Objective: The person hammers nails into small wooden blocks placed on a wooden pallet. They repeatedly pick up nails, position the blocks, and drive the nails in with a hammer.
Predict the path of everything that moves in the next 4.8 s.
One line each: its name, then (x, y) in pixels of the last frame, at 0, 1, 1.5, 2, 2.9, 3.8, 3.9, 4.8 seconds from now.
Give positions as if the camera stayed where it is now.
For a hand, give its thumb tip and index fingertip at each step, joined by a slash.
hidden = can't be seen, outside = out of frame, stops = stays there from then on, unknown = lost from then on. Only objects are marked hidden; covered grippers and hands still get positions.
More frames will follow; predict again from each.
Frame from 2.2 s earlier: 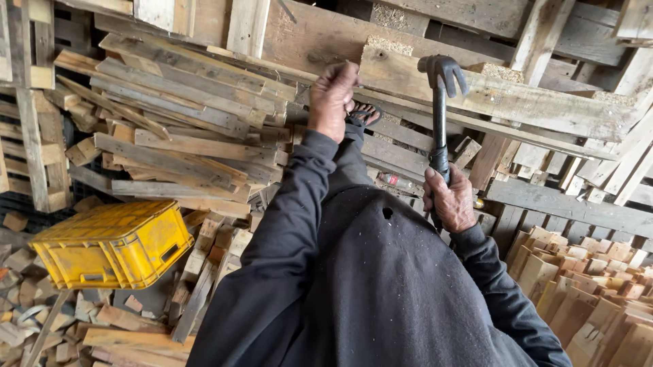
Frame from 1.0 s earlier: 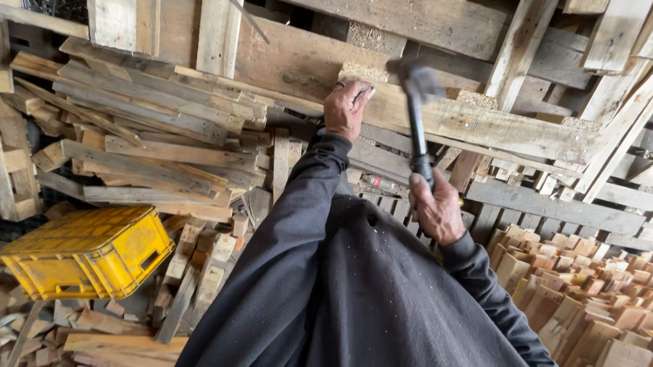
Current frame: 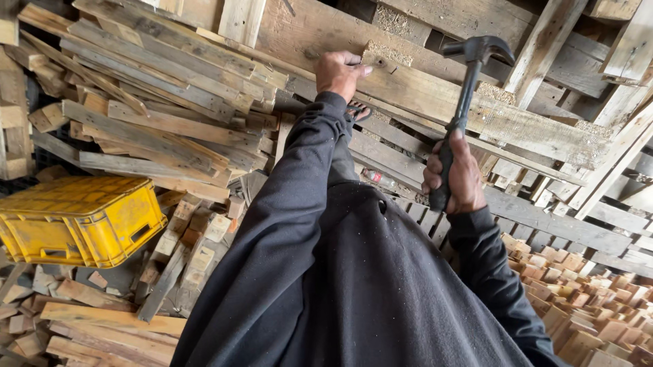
claw hammer with black grip: (461, 110) (417, 143) (633, 205) (645, 157) (441, 123) (424, 142) (427, 141) (415, 129)
small bunch of nails: (353, 63) hidden hidden hidden hidden (351, 74) stops
left hand: (368, 68)/(360, 60) (361, 27)/(340, 62) (347, 45)/(340, 49) (345, 45)/(352, 40) (347, 28)/(344, 33) (370, 65)/(369, 62) (371, 66)/(369, 62) (373, 81)/(375, 74)
right hand: (458, 134)/(437, 151) (408, 172)/(409, 178) (601, 227)/(540, 187) (600, 165)/(562, 145) (434, 163)/(431, 170) (413, 171)/(413, 176) (419, 176)/(417, 184) (416, 165)/(417, 169)

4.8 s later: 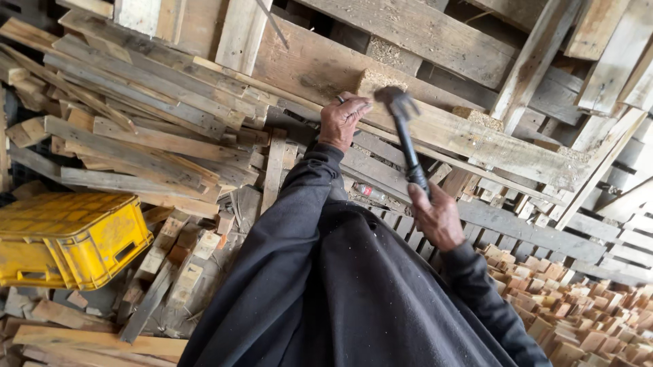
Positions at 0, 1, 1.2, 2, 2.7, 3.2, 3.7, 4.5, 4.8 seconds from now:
claw hammer with black grip: (408, 151) (424, 144) (631, 156) (407, 149) outside (494, 20) stops
wooden plank with blocks attached: (467, 139) (467, 139) (467, 139) (467, 139) (467, 139) (473, 176) (456, 198) (408, 327) (296, 314)
small bunch of nails: (343, 101) hidden hidden hidden hidden hidden hidden (364, 263) (339, 249)
left hand: (368, 105)/(370, 99) (358, 118)/(361, 61) (361, 118)/(359, 61) (357, 121)/(367, 63) (324, 119)/(324, 111) (417, 155)/(392, 149) (418, 186)/(400, 176) (373, 272)/(364, 270) (342, 258)/(336, 259)
right hand: (411, 188)/(411, 190) (427, 174)/(428, 184) (575, 174)/(542, 170) (410, 179)/(423, 191) (475, 39)/(490, 33) (463, 191)/(452, 189) (381, 189)/(376, 172) (355, 307)/(347, 304) (283, 300)/(274, 292)

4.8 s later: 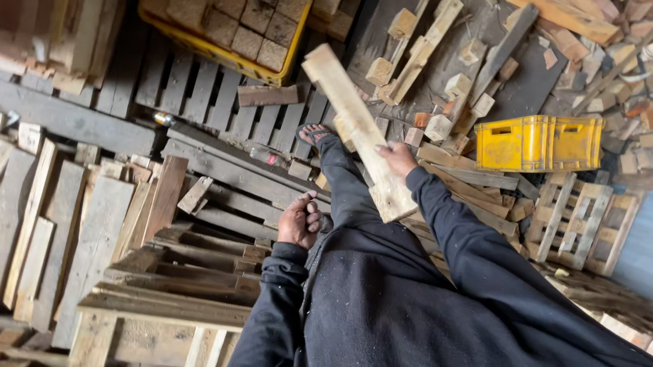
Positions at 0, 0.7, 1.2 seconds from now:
left hand: (304, 195)/(311, 195) (286, 129)/(299, 127) (239, 258)/(243, 249)
right hand: (370, 143)/(378, 152) (349, 98)/(345, 101) (216, 234)/(219, 230)

